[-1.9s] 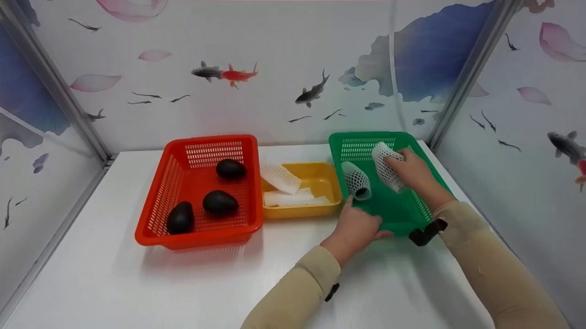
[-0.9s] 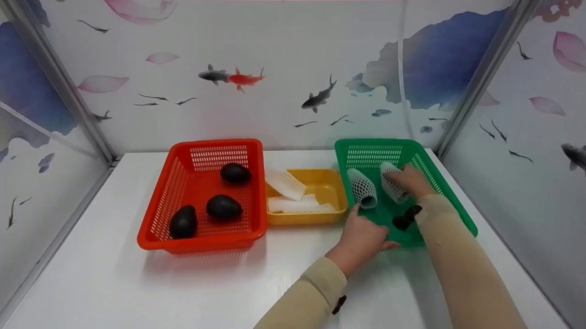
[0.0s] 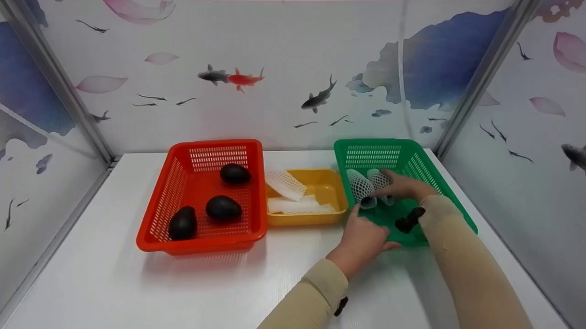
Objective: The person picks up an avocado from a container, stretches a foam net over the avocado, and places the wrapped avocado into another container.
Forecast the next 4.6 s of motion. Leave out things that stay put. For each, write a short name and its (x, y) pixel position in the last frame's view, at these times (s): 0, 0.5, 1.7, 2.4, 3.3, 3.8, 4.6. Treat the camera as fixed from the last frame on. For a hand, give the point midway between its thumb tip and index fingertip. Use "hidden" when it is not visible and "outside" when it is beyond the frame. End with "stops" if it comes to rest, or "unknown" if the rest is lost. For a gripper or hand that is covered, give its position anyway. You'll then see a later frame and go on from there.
dark avocado: (182, 223) (182, 223) (182, 223) (182, 223) (182, 223) (188, 222) (195, 209)
left hand: (392, 243) (391, 243) (353, 224) (282, 216) (204, 223) (203, 230) (207, 215)
right hand: (378, 182) (372, 187) (373, 185) (354, 199) (340, 220) (336, 226) (328, 228)

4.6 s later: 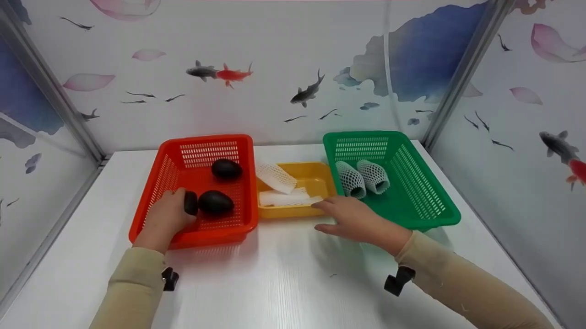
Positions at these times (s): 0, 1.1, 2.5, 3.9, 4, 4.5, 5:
dark avocado: (187, 204) (248, 193) (292, 221) (294, 234) stops
left hand: (199, 210) (256, 197) (296, 223) (297, 234) stops
right hand: (318, 219) (304, 217) (304, 223) (301, 235) stops

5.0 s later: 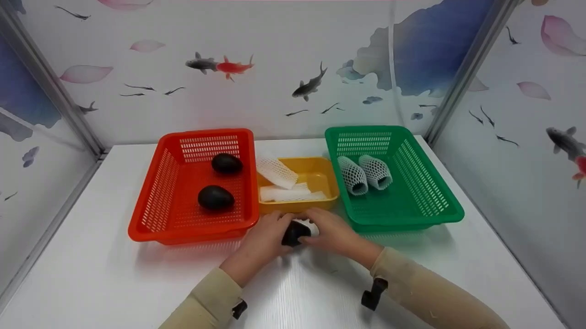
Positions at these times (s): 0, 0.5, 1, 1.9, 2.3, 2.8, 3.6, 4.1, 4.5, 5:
white foam net sleeve: (287, 195) (287, 195) (287, 195) (285, 195) (286, 195) (286, 196) (287, 186) (288, 181) (293, 184) (300, 191)
left hand: (299, 233) (304, 222) (288, 204) (271, 191) (272, 193) (272, 194) (274, 193) (275, 193) (278, 193) (289, 196)
right hand: (303, 228) (307, 212) (304, 202) (304, 206) (304, 207) (304, 208) (305, 191) (311, 186) (318, 187) (324, 193)

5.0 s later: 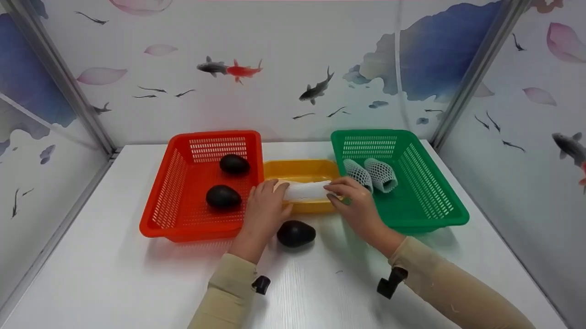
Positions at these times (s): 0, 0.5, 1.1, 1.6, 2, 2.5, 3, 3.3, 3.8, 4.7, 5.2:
dark avocado: (296, 234) (296, 234) (296, 234) (296, 234) (296, 234) (296, 234) (298, 232) (298, 233) (302, 233) (305, 224) (311, 223)
white foam net sleeve: (306, 191) (319, 200) (325, 202) (326, 209) (327, 213) (334, 219) (345, 222) (347, 223) (349, 223) (351, 217) (348, 218)
left hand: (295, 197) (309, 203) (309, 203) (320, 210) (326, 213) (321, 219) (306, 231) (302, 233) (306, 234) (309, 226) (313, 226)
right hand: (330, 194) (341, 196) (343, 201) (332, 211) (332, 211) (337, 215) (344, 222) (344, 224) (346, 224) (348, 218) (338, 217)

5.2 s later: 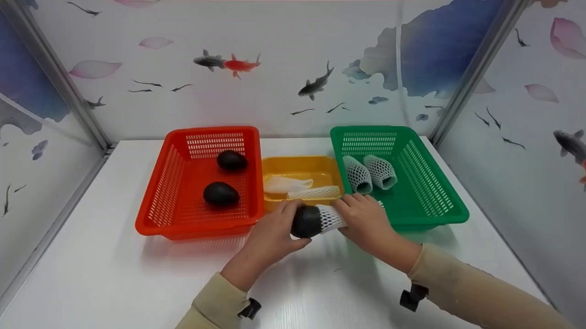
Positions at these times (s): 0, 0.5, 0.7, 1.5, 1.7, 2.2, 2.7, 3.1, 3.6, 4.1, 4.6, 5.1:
white foam net sleeve: (348, 216) (350, 218) (349, 219) (342, 219) (341, 218) (345, 219) (348, 217) (345, 216) (338, 216) (335, 219) (334, 224) (322, 225)
right hand: (338, 214) (329, 216) (327, 217) (315, 220) (316, 220) (326, 221) (328, 218) (325, 219) (317, 221) (311, 222) (308, 229) (317, 228)

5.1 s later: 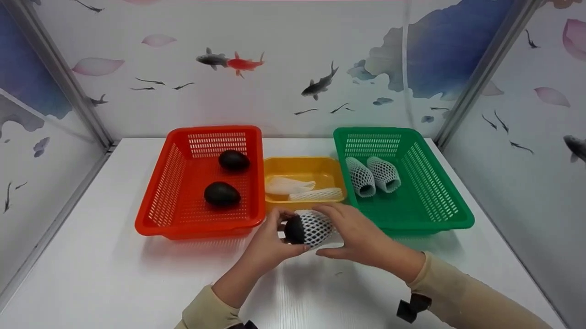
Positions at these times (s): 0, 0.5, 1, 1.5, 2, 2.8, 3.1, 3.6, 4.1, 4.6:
dark avocado: (307, 228) (312, 236) (314, 235) (314, 235) (317, 233) (310, 235) (307, 225) (302, 195) (303, 191) (307, 189)
white foam net sleeve: (323, 228) (327, 235) (326, 233) (323, 233) (322, 232) (313, 233) (310, 217) (301, 189) (303, 185) (307, 183)
left hand: (307, 230) (305, 232) (300, 230) (301, 229) (304, 227) (305, 219) (301, 210) (299, 194) (301, 190) (294, 186)
right hand: (318, 231) (321, 237) (322, 236) (314, 237) (310, 236) (313, 240) (310, 234) (320, 200) (322, 190) (330, 188)

